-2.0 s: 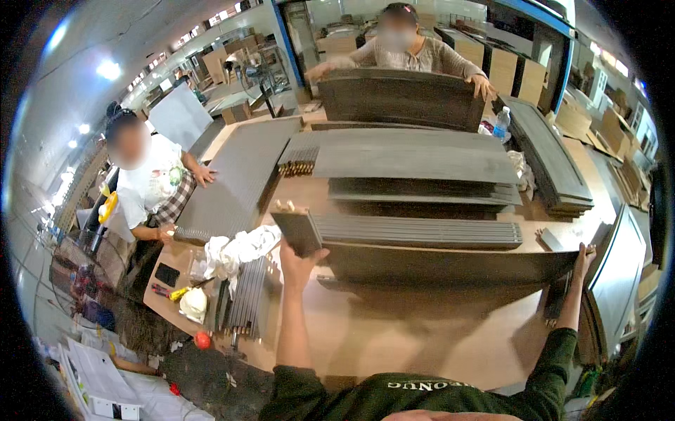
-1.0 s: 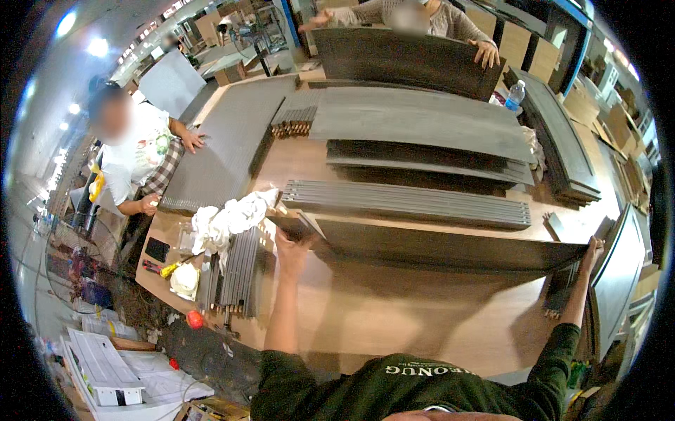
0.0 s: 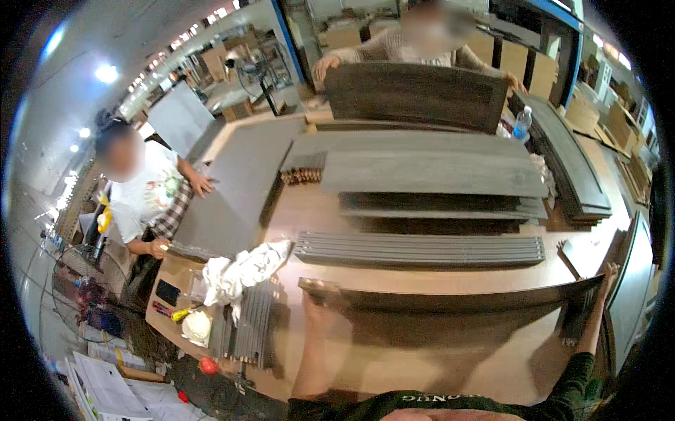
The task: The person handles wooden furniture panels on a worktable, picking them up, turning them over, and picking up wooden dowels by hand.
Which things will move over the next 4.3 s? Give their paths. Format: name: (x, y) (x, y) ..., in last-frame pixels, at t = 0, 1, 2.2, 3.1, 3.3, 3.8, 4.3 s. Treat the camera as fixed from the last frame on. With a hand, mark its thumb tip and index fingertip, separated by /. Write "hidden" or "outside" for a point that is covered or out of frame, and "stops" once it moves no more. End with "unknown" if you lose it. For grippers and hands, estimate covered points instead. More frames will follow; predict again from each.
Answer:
large grey wooden door panel: (448, 302) (450, 307) (432, 328) (443, 340) (475, 344) (464, 350) (452, 335)
short grey rail with dowels: (320, 288) hidden (261, 328) (274, 315) (273, 316) (268, 317) (265, 322)
left hand: (319, 285)/(323, 278) (350, 288)/(329, 273) (285, 335)/(262, 323) (287, 323)/(268, 309) (288, 306)/(268, 289) (284, 324)/(266, 302) (287, 325)/(267, 315)
right hand: (608, 267)/(614, 261) (286, 315)/(279, 279) (616, 280)/(616, 262) (594, 298)/(588, 284) (608, 299)/(607, 285) (605, 296)/(604, 284) (610, 277)/(617, 271)

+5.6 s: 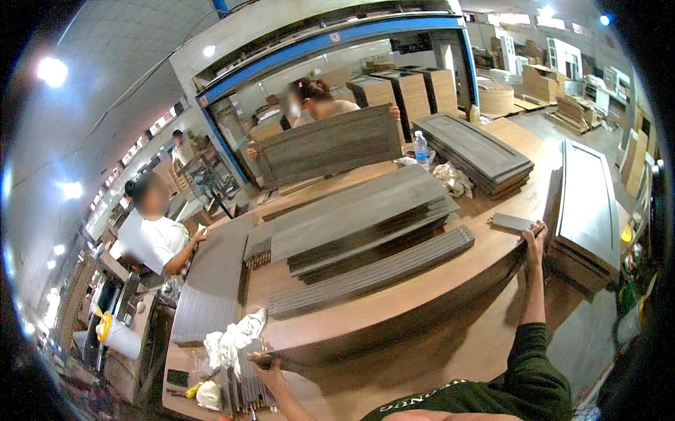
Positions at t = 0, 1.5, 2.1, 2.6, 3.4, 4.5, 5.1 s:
large grey wooden door panel: (411, 321) (413, 316) (451, 299) (421, 316) (404, 323) (396, 325) (429, 351)
short grey rail with dowels: (263, 359) (266, 353) hidden hidden (271, 361) (259, 357) (272, 392)
left hand: (276, 362)/(256, 357) (284, 355)/(258, 348) (319, 295)/(295, 282) (278, 326)/(260, 318) (278, 357)/(266, 352) (277, 354)/(255, 348) (266, 316)/(250, 300)
right hand: (528, 230)/(536, 220) (528, 228)/(538, 217) (507, 227)/(527, 221) (504, 235)/(515, 226) (531, 226)/(540, 216) (541, 212)/(546, 205) (552, 244)/(554, 235)

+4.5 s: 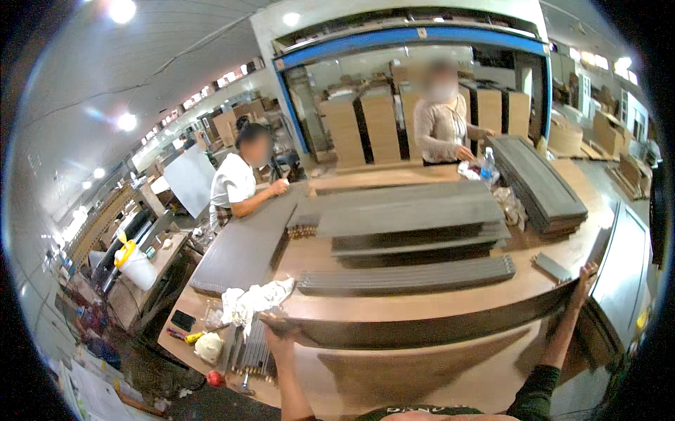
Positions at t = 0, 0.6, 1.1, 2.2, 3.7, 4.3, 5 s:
large grey wooden door panel: (422, 333) (438, 368) (479, 342) (452, 315) (485, 321) (463, 324) (419, 319)
short grey rail with dowels: (277, 323) (275, 360) (369, 351) hidden hidden hidden (279, 302)
long grey grooved frame strip: hidden hidden (424, 292) (487, 264) (502, 282) (457, 298) (419, 292)
left hand: (296, 326)/(277, 314) (305, 288)/(293, 268) (388, 303)/(390, 295) (392, 295)/(418, 260) (390, 314)/(420, 283) (391, 317)/(418, 297) (292, 302)/(265, 286)
right hand: (585, 268)/(592, 262) (585, 303)/(589, 295) (572, 312)/(582, 301) (533, 281)/(555, 277) (580, 267)/(591, 257) (554, 229)/(551, 221) (501, 306)/(506, 279)

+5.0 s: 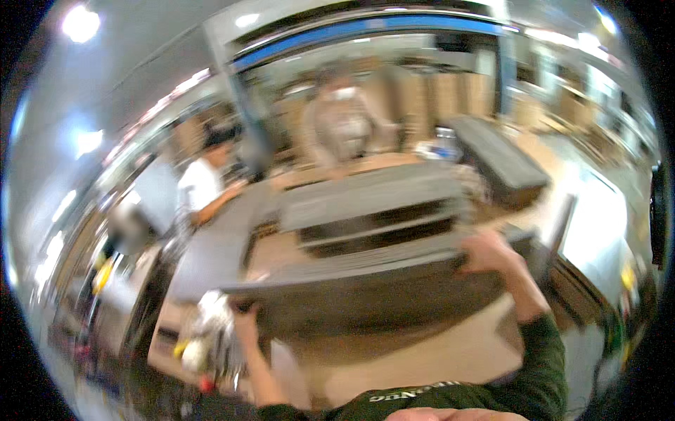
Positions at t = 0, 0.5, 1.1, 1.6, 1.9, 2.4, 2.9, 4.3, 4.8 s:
large grey wooden door panel: (380, 302) (421, 292) (402, 285) (393, 291) (385, 282) (392, 285) (403, 285) (325, 183) (450, 289)
short grey rail with dowels: (243, 307) (268, 304) (298, 299) (301, 299) (301, 300) (306, 306) (268, 322) hidden hidden
long grey grooved frame strip: (374, 277) (437, 250) (404, 255) (396, 258) (382, 256) (387, 261) (401, 264) (417, 117) (449, 258)
left hand: (257, 307)/(228, 295) (291, 286)/(272, 267) (314, 293)/(293, 281) (316, 292)/(294, 281) (314, 296)/(293, 289) (316, 296)/(297, 288) (282, 310)/(256, 306) (265, 280)/(235, 253) (400, 297)/(411, 263)
right hand: (460, 277)/(460, 251) (459, 262)/(462, 248) (340, 284)/(341, 272) (328, 290)/(335, 267) (249, 238)/(255, 199) (259, 250)/(256, 193) (399, 258)/(402, 236) (434, 254)/(460, 203) (402, 367)/(404, 352)

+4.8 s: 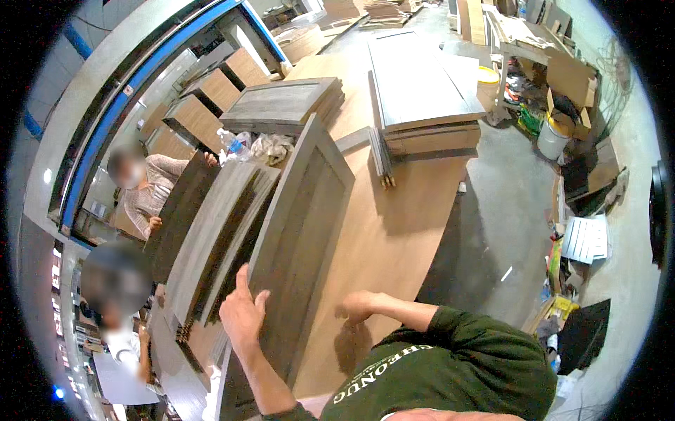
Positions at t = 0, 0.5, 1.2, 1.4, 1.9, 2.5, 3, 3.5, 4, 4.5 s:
large grey wooden door panel: (295, 253) (296, 285) (231, 248) (277, 262) (316, 260) (307, 333) (297, 237) (388, 53) (414, 70) (432, 57)
short grey rail with dowels: hidden hidden hidden (231, 392) (282, 402) outside (288, 402) (324, 210) (412, 135) (419, 123)
long grey grooved frame strip: (269, 232) (273, 260) (197, 216) (273, 261) (367, 268) (379, 308) (397, 231) (416, 78) (448, 75) (454, 73)
left hand: (263, 295)/(242, 267) (274, 327)/(250, 304) (214, 384)/(182, 376) (264, 317)/(242, 314) (354, 364)/(329, 352) (317, 412)/(295, 414) (293, 391)/(295, 385) (249, 200)/(249, 195) (349, 142)/(333, 148) (363, 122)/(359, 123)
right hand: (346, 328)/(338, 315) (318, 248)/(307, 199) (223, 205)/(195, 165) (295, 227)/(265, 198) (370, 224)/(393, 170) (388, 273)/(383, 276) (390, 186)/(374, 193) (429, 30)/(423, 30) (447, 77)/(455, 70) (470, 82)/(482, 69)

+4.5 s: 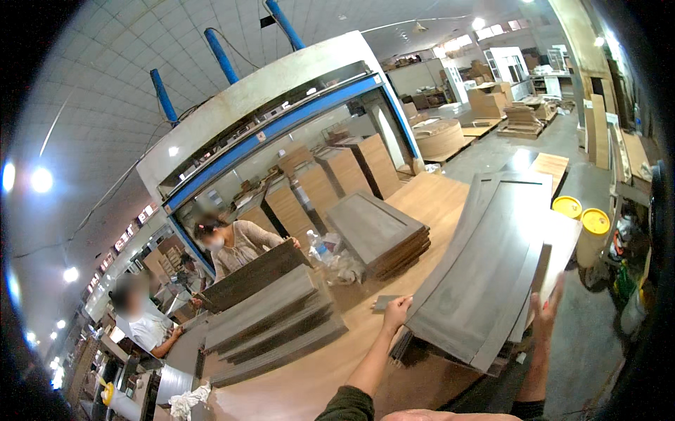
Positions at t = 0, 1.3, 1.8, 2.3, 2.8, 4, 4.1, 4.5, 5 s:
large grey wooden door panel: (490, 268) (482, 266) (457, 294) stops
short grey rail with dowels: (445, 335) (468, 339) (451, 335) hidden hidden hidden hidden hidden hidden
long grey grooved frame strip: (527, 274) (530, 255) hidden hidden hidden hidden hidden hidden hidden
left hand: (411, 299)/(411, 295) (421, 311)/(419, 305) (347, 409)/(352, 418) outside outside outside outside outside unknown
right hand: (534, 296)/(561, 275) (538, 309)/(543, 299) (507, 343)/(523, 327) outside outside outside outside outside outside

